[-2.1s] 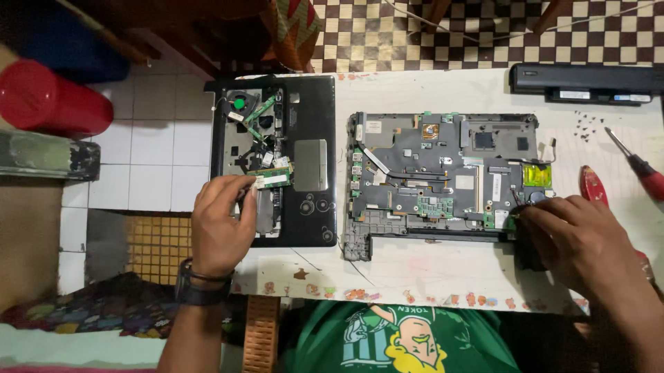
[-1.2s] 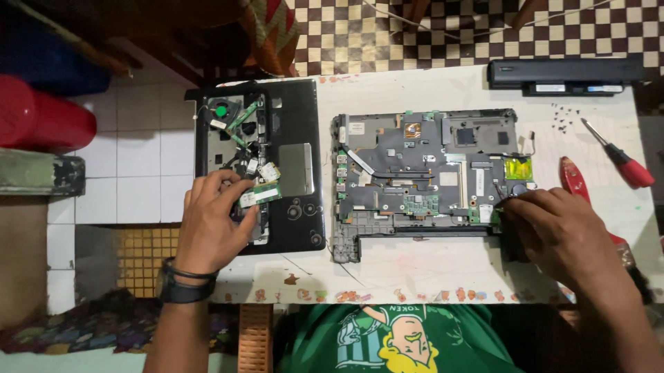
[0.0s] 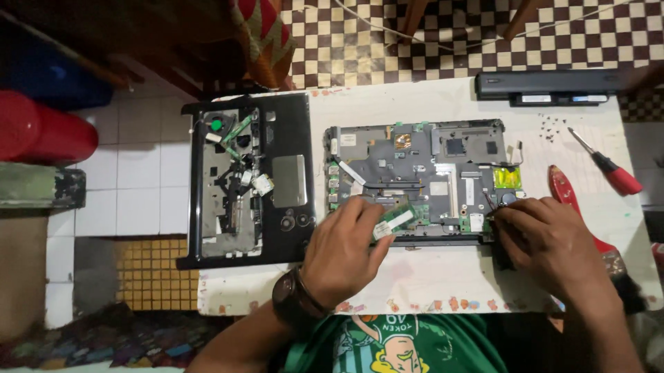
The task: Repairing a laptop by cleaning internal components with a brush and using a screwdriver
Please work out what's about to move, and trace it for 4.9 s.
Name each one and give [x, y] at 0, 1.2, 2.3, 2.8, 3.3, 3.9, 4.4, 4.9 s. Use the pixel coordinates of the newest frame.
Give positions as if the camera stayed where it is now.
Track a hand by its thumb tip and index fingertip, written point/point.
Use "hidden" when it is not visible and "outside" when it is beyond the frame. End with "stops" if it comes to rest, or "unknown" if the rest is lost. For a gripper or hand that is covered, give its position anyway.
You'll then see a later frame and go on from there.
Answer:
green RAM module with white label: [395, 221] [411, 220] [449, 204] [451, 216] [449, 217] [443, 210] [441, 206] [436, 202]
red-handled paintbrush: [583, 222] [583, 222] [610, 257] [632, 226] [625, 233] [623, 227] [609, 227] [587, 251]
left hand: [393, 236]/[383, 212] [410, 235]/[415, 228] [446, 218]/[454, 216] [444, 224]/[449, 230] [442, 224]/[442, 238] [438, 218]/[423, 239] [437, 216]/[426, 235] [433, 212]/[421, 235]
right hand: [497, 228]/[496, 215] [499, 224]/[500, 210] [605, 247]/[589, 241] [633, 221]/[640, 212] [584, 216]/[574, 207] [601, 218]/[604, 210] [576, 218]/[573, 207] [561, 250]/[555, 229]

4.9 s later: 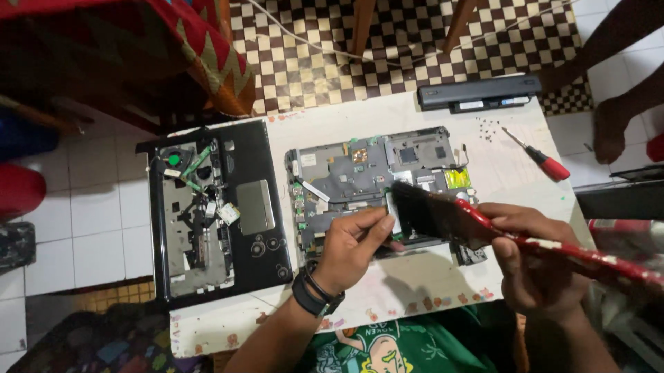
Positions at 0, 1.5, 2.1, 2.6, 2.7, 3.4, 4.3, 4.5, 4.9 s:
green RAM module with white label: [393, 212] [391, 189] [388, 198] [386, 205] [386, 207] hidden [381, 204] [374, 202] [368, 208]
red-handled paintbrush: [519, 240] [514, 222] [511, 215] [507, 217] [532, 197] [510, 213] [528, 205] [510, 214] [487, 221]
left hand: [392, 222]/[384, 244] [378, 217]/[388, 190] [375, 214]/[388, 190] [373, 219]/[387, 199] [373, 215]/[385, 192] [370, 213]/[379, 189] [370, 210]/[381, 188] [366, 205]/[374, 179] [366, 202]/[372, 176]
right hand: [502, 242]/[496, 223] [512, 215]/[504, 208] [492, 205]/[496, 195] [487, 207]/[487, 200] [516, 189]/[518, 182] [516, 206]/[504, 194] [513, 193]/[514, 187] [496, 207]/[494, 197] [464, 219]/[467, 198]

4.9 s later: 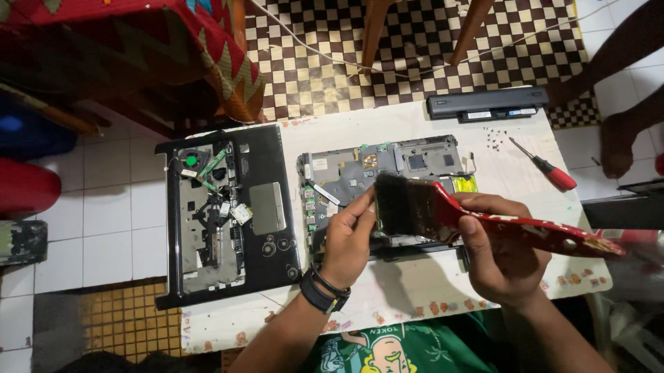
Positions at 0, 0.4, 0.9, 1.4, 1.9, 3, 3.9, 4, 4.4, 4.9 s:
green RAM module with white label: [377, 210] [383, 204] [387, 206] [389, 195] [389, 208] [385, 204] [387, 206] [390, 208] [392, 201] [392, 201]
red-handled paintbrush: [493, 223] [511, 220] [505, 222] [496, 244] [507, 221] [517, 224] [517, 223] [528, 216] [509, 228] [507, 233]
left hand: [376, 205]/[382, 180] [375, 209]/[391, 202] [378, 212]/[388, 193] [374, 209]/[392, 199] [377, 210]/[390, 191] [369, 205]/[382, 190] [380, 209]/[386, 197] [381, 210]/[384, 198] [382, 214]/[389, 202] [384, 212]/[390, 199]
right hand: [470, 222]/[474, 202] [484, 213]/[487, 196] [480, 222]/[479, 202] [470, 250]/[458, 228] [487, 222]/[482, 203] [478, 232]/[471, 204] [482, 233]/[486, 222] [498, 210]/[499, 191] [480, 237]/[473, 216] [485, 240]/[475, 221]

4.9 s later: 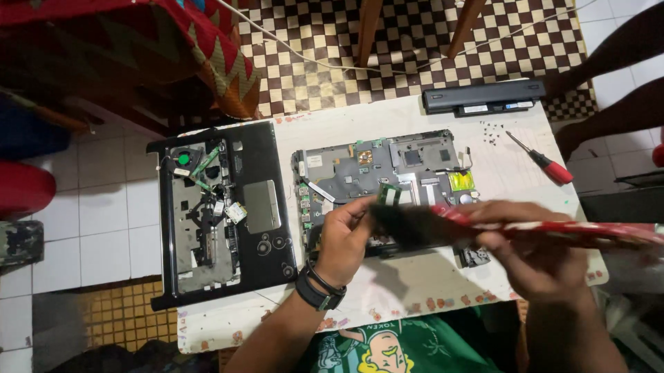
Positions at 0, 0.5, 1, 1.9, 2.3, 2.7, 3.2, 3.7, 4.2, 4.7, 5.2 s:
green RAM module with white label: [388, 198] [388, 210] [390, 191] [393, 214] [388, 203] [387, 213] [386, 207] [385, 202] [384, 196] [390, 192] [393, 215]
red-handled paintbrush: [503, 230] [521, 218] [505, 222] [540, 197] [513, 226] [522, 204] [516, 209] [521, 205] [513, 224] [520, 215] [555, 195]
left hand: [379, 209]/[386, 196] [379, 210]/[386, 197] [379, 212]/[389, 197] [382, 219]/[397, 193] [376, 216]/[389, 181] [376, 212]/[389, 181] [380, 217]/[387, 178] [383, 220]/[386, 182] [380, 215]/[382, 177] [384, 220]/[391, 182] [385, 221]/[394, 183]
right hand: [481, 237]/[471, 219] [498, 220]/[495, 201] [477, 230]/[471, 207] [545, 195]/[547, 181] [507, 231]/[501, 211] [510, 195]/[507, 185] [499, 201]/[492, 195] [511, 200]/[503, 192] [504, 222]/[496, 210] [520, 210]/[516, 200] [546, 183]/[550, 179]

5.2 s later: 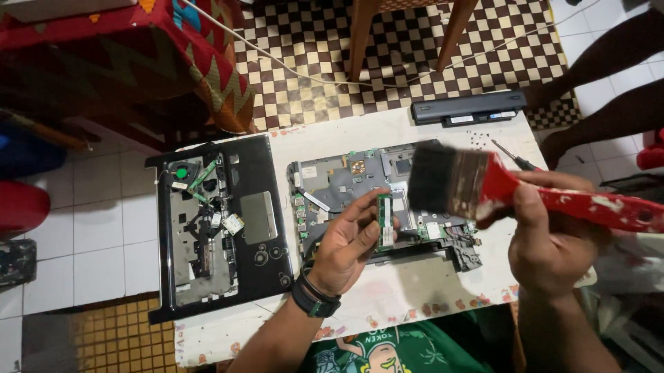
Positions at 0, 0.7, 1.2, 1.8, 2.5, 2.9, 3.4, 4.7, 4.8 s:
green RAM module with white label: [385, 221] [380, 208] [378, 207] [376, 205] [379, 217] stops
red-handled paintbrush: [534, 197] [510, 239] [510, 234] [509, 237] [518, 217] [513, 217] [516, 219] [516, 209] [505, 235]
left hand: [377, 226]/[385, 190] [377, 224]/[380, 188] [377, 225]/[378, 188] [374, 224]/[371, 185] [376, 224]/[376, 186] [376, 224]/[380, 189] [378, 219]/[381, 192] [373, 216]/[372, 194] [372, 214]/[373, 193]
right hand: [525, 186]/[529, 182] [488, 240]/[482, 227] [487, 234]/[481, 217] [493, 240]/[481, 227] [506, 213]/[502, 202] [497, 217]/[489, 210] [502, 217]/[502, 208] [495, 202]/[490, 192] [481, 239]/[469, 232]

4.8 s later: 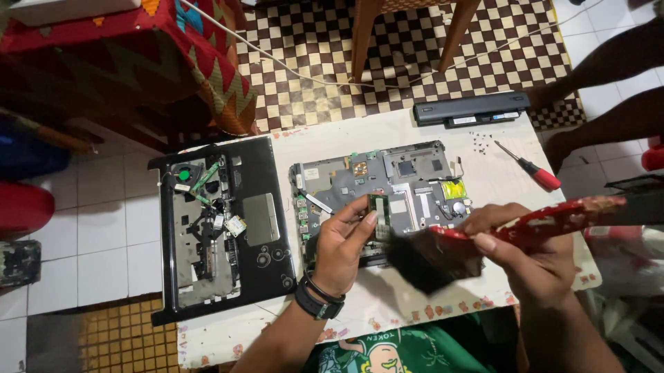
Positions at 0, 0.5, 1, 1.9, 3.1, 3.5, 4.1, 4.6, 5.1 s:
red-handled paintbrush: [508, 238] [524, 218] [499, 224] [506, 209] [504, 220] [519, 204] [522, 209] [520, 208] [500, 209]
right hand: [484, 242]/[471, 235] [521, 210]/[527, 200] [478, 219]/[469, 207] [487, 201]/[483, 200] [488, 215]/[484, 206] [501, 192]/[497, 191] [510, 201]/[504, 201] [502, 199]/[501, 201] [484, 200]/[480, 196]

